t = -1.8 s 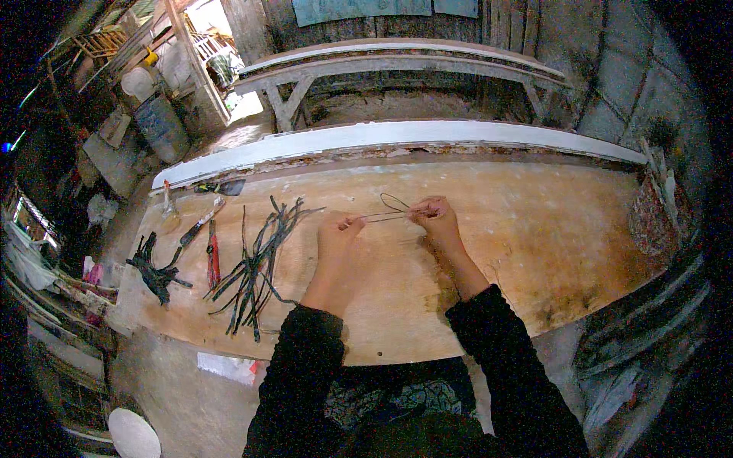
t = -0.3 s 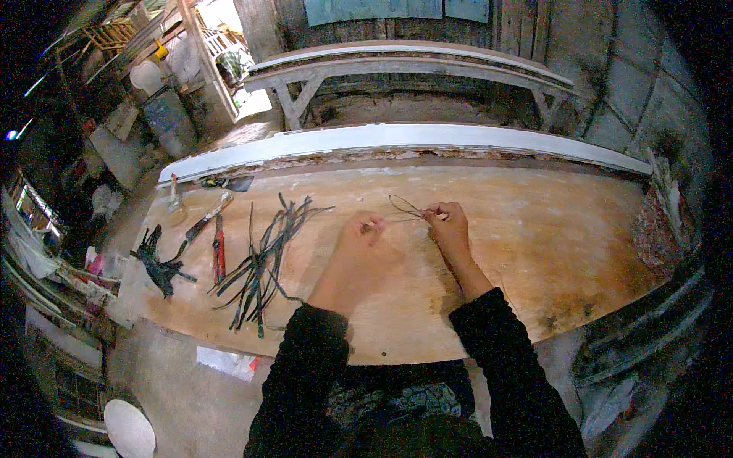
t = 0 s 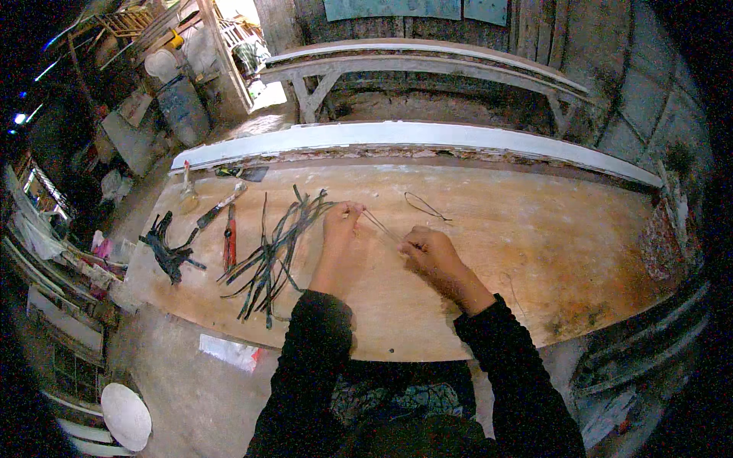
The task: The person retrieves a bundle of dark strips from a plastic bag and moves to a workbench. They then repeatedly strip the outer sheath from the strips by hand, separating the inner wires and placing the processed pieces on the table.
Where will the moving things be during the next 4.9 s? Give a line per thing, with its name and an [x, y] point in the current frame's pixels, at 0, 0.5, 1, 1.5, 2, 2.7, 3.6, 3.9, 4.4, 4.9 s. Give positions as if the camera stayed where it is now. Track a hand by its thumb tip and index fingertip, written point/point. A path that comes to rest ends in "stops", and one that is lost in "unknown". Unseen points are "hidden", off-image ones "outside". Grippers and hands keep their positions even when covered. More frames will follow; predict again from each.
thin dark knotted loop: [381, 227] [412, 204] [418, 211] [423, 210] stops
flat black strip: hidden hidden hidden [284, 220] [340, 235] [431, 199] [408, 218] [406, 215] [389, 200] [408, 148]
left hand: [362, 208]/[362, 212] [316, 217]/[315, 212] [300, 226]/[299, 224] [298, 209]/[298, 205] [388, 223]/[393, 218] [372, 215]/[371, 211] [368, 208]/[367, 205] [345, 201]/[343, 198] [330, 203]/[328, 199] [357, 213]/[357, 212]
right hand: [403, 249]/[408, 248] [429, 224]/[435, 223] [439, 218]/[443, 209] [434, 222]/[435, 210] [409, 234]/[409, 209] [464, 196]/[455, 203] [412, 224]/[414, 216] [427, 217]/[427, 232] [449, 200]/[441, 209] [458, 191]/[448, 189]

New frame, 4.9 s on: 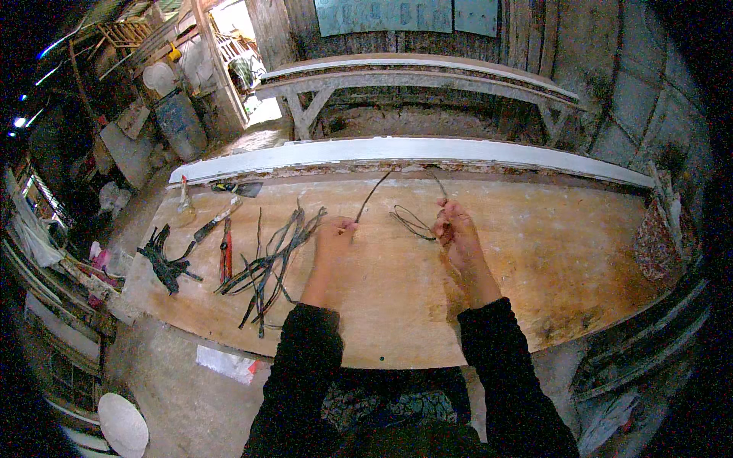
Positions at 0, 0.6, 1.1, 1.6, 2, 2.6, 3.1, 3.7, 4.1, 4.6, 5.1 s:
flat black strip: [403, 164] [401, 207] [404, 211] [388, 210] [366, 216] [361, 213] [363, 213] [391, 199] [403, 202] [415, 207] [426, 214]
left hand: [354, 226]/[354, 226] [394, 235]/[394, 235] [395, 237]/[399, 238] [398, 237]/[404, 239] [388, 232]/[394, 234] [391, 228]/[397, 231] [390, 230]/[394, 234] [391, 231]/[392, 229] stops
right hand: [450, 205]/[440, 203] [404, 238]/[401, 242] [402, 240]/[405, 241] [401, 245]/[403, 243] [402, 244]/[401, 239] [407, 239]/[401, 234] [399, 244]/[397, 248] [405, 239]/[397, 237] [405, 241]/[404, 236] [397, 256]/[399, 239] [394, 254]/[399, 239]

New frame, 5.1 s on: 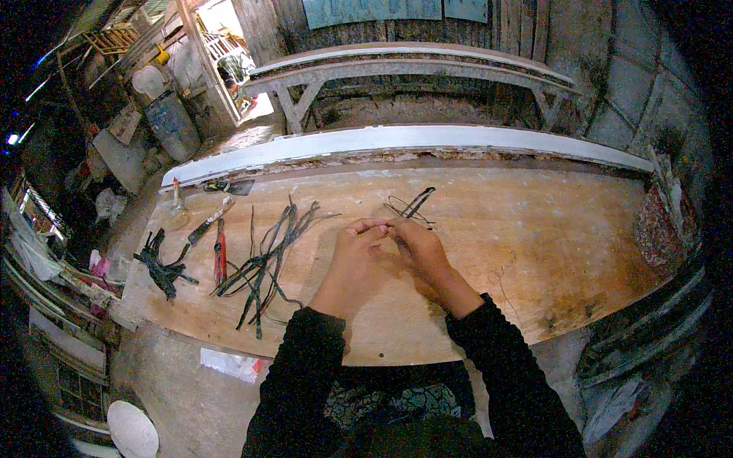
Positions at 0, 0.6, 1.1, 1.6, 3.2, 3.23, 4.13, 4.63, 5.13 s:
flat black strip: [417, 204] [396, 231] [396, 234] [393, 227] [399, 256] [400, 255] [387, 246] [400, 222] [375, 226]
left hand: [384, 228]/[385, 224] [393, 234]/[381, 220] [393, 233]/[370, 212] [389, 231]/[366, 210] [392, 237]/[392, 232] [391, 236]/[392, 231] [377, 222]/[371, 210] [382, 234]/[380, 214] [355, 220]/[341, 205]
right hand: [385, 247]/[390, 232] [399, 226]/[400, 228] [399, 224]/[400, 224] [397, 229]/[395, 225] [399, 236]/[402, 235] [399, 235]/[402, 233] [386, 244]/[387, 235] [422, 210]/[423, 203] [401, 227]/[398, 220]

